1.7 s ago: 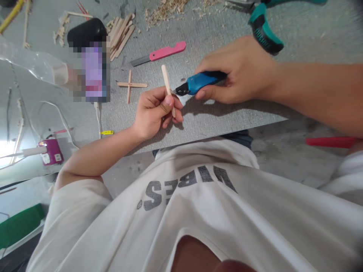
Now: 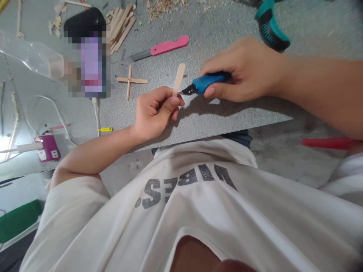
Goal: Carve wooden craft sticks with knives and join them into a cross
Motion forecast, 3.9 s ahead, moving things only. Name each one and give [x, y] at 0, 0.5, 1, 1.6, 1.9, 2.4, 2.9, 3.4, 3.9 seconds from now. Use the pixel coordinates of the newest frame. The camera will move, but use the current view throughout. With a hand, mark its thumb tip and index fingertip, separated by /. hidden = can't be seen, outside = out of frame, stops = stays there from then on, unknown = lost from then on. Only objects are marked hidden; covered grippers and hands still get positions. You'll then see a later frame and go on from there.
blue-handled flush cutters: [202, 83] [202, 92] [198, 83] [200, 80] [200, 82] [200, 83] [200, 85] [200, 89] [198, 86]
left hand: [184, 95]/[181, 109] [187, 95]/[180, 116] [184, 88]/[179, 107] [177, 82]/[178, 105] [177, 86]/[178, 106] [180, 89]/[178, 107] [183, 87]/[176, 109] [188, 94]/[178, 113] [183, 92]/[178, 112]
right hand: [205, 95]/[216, 88] [192, 102]/[210, 94] [188, 95]/[200, 84] [196, 94]/[203, 80] [200, 95]/[214, 83] [202, 95]/[216, 85] [201, 98]/[221, 86] [200, 102]/[219, 90] [191, 100]/[200, 85]

